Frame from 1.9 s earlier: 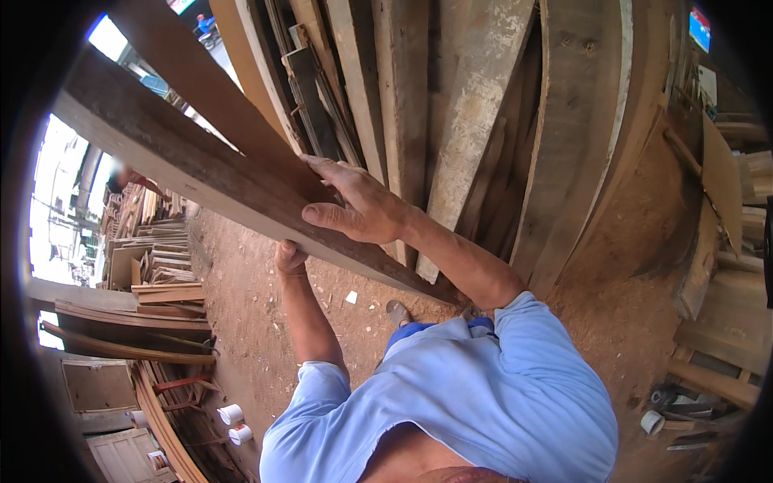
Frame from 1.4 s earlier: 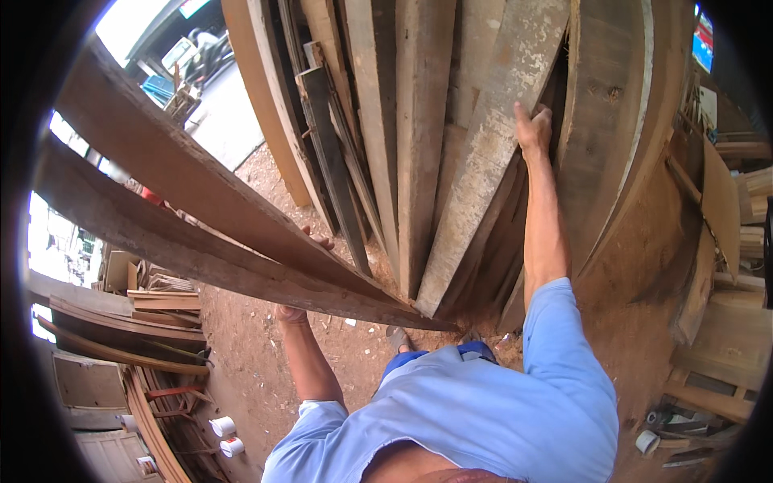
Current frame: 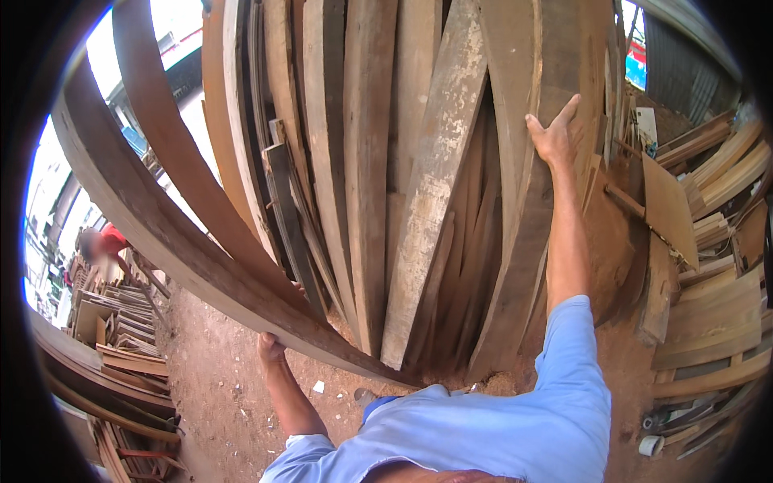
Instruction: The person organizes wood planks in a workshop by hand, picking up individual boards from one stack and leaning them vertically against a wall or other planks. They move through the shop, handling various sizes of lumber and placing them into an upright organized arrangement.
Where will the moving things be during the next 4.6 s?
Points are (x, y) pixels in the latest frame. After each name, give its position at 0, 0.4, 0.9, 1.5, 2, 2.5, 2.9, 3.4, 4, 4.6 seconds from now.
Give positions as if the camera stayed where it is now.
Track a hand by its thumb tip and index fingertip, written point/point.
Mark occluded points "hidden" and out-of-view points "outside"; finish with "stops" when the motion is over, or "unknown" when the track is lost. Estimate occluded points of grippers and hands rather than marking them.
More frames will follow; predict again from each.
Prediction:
long grey-brown plank: (199, 275) (214, 290) (214, 270) (288, 212) (297, 206) (330, 199) (342, 200) (329, 216) (281, 270) (212, 318)
long orange-brown plank: (187, 169) (210, 204) (248, 204) (330, 103) (340, 125) hidden hidden hidden (336, 155) (241, 228)
thick grey plank with a rough edge: (543, 169) (533, 186) stops
left hand: (265, 337)/(273, 298) (275, 337)/(282, 277) (280, 334)/(287, 295) (308, 311)/(311, 269) (314, 308)/(326, 267) (336, 304)/(348, 266) (351, 309)/(358, 261) (343, 320)/(348, 267) (312, 348)/(322, 313) (272, 320)/(295, 276)
right hand: (533, 117)/(579, 100) (459, 158)/(477, 149) (428, 208)/(441, 212) (458, 185)/(463, 181) (455, 153)/(466, 153) (450, 157)/(455, 152) (448, 151)/(455, 147) (431, 148)/(441, 144) (443, 162)/(448, 163) (440, 233)/(446, 215)

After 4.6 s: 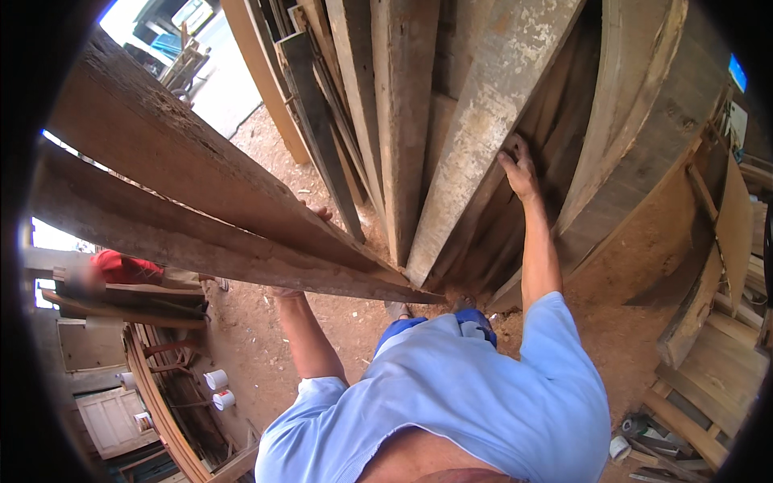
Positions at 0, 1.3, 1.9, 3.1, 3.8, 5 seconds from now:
long grey-brown plank: (205, 251) (223, 213) (255, 126) (454, 105) (405, 72) (405, 72)
long orange-brown plank: (205, 169) (252, 133) (292, 42) outside stops
left hand: (257, 267)/(296, 201) (285, 259)/(303, 181) (312, 224)/(330, 185) (426, 290)/(422, 275) (422, 316)/(419, 301) (432, 335)/(430, 333)
right hand: (498, 153)/(511, 132) (493, 190)/(508, 181) (464, 183)/(468, 167) (461, 156)/(472, 147) outside (547, 392)/(541, 395)

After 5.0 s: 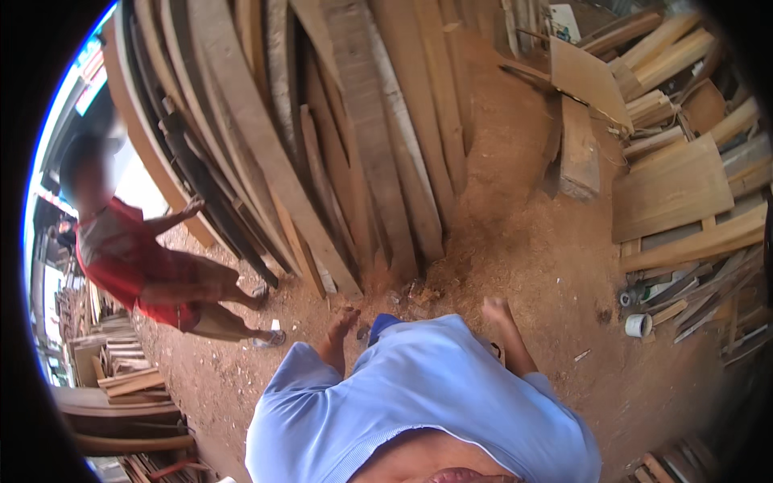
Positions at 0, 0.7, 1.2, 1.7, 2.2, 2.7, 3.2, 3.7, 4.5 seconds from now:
short wide tan board: hidden (467, 82) (467, 82) (467, 82) (465, 80) (490, 75) (527, 83) (477, 71) (485, 49)
left hand: (363, 309)/(363, 311) (381, 115)/(336, 123) (378, 125)/(336, 127) (386, 52)/(359, 36) (410, 29)/(396, 8) stops
right hand: (493, 292)/(491, 300) (555, 320)/(550, 325) (545, 226)/(543, 231) (514, 109)/(514, 117) (456, 30)/(454, 33) (498, 38)/(492, 43) (546, 47)/(532, 54) (479, 28)/(474, 35) (441, 6)/(437, 6)

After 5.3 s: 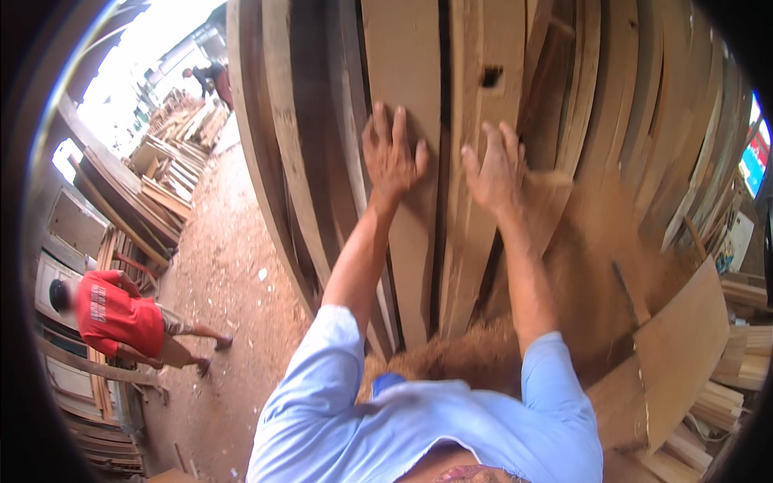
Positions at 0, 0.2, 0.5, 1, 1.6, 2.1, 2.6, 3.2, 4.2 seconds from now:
thick grey plank with a rough edge: (302, 145) (302, 145) (302, 145) (302, 145) (302, 145) (302, 145) (302, 145) (304, 143) (286, 197)
long thick dusty brown plank: (408, 139) (408, 139) (412, 188) (408, 181) (404, 174) (396, 189) (395, 197) (404, 137) (375, 208)
left hand: (420, 142)/(400, 110) (416, 139)/(392, 110) (409, 119)/(378, 113) (409, 129)/(394, 118) (410, 156)/(377, 136) (394, 354)/(390, 337) (361, 367)/(353, 349) (345, 201)/(293, 175) (315, 189)/(271, 175)
right hand: (469, 151)/(490, 126) (470, 177)/(488, 146) (477, 179)/(491, 147) (483, 176)/(488, 145) (465, 181)/(481, 151) (380, 153)/(437, 109) (397, 153)/(450, 111) (400, 153)/(450, 111) (375, 191)/(446, 144)

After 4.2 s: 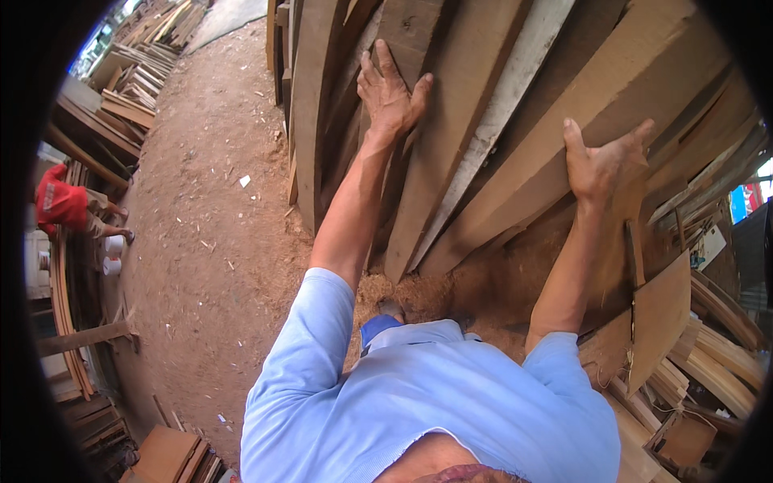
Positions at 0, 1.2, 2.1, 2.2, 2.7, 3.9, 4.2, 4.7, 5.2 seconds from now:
thick grey plank with a rough edge: (399, 78) (381, 69) (394, 115) (395, 120) (403, 153) stops
long thick dusty brown plank: (574, 145) (590, 140) (478, 118) (385, 115) (319, 255) (324, 349) (317, 348) (326, 352) (315, 358)
left hand: (428, 80)/(374, 43) (411, 67)/(370, 39) (423, 154)/(432, 119) (374, 170)/(381, 132) (340, 315)/(340, 243) (339, 297)/(355, 256) (346, 306)/(360, 262) (345, 311)/(368, 265) (344, 314)/(365, 265)
right hand: (568, 125)/(648, 127) (560, 140)/(646, 140) (544, 256)/(580, 218) (524, 247)/(535, 220) (467, 198)/(470, 180) (462, 197)/(461, 187) (463, 202)/(467, 185) (466, 194)/(465, 186) (458, 193)/(465, 171)

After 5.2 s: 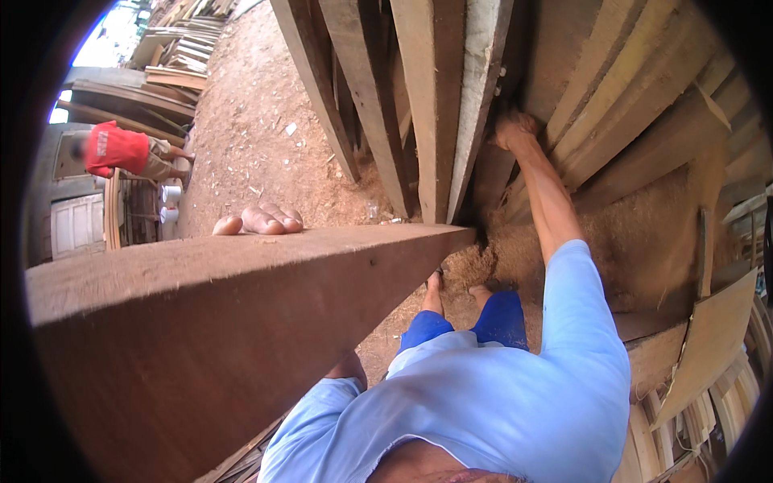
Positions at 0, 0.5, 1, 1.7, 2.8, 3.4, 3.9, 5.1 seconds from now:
long thick dusty brown plank: (223, 314) (227, 311) (210, 300) (217, 291) (220, 183) (239, 205) hidden hidden
short squared wooden beam: (493, 169) (491, 174) (497, 175) (480, 242) (570, 269) (570, 235) (567, 283) (573, 282)
left hand: (218, 274)/(221, 223) (218, 262)/(221, 215) (226, 259)/(230, 213) (223, 247)/(225, 212) (226, 271)/(232, 219) (204, 270)/(202, 200) unknown
right hand: (490, 137)/(500, 111) (489, 137)/(501, 113) (505, 156)/(524, 129) (494, 262)/(510, 233) (615, 283)/(669, 253) (602, 206)/(629, 201) (569, 305)/(603, 291) (567, 301)/(613, 283)

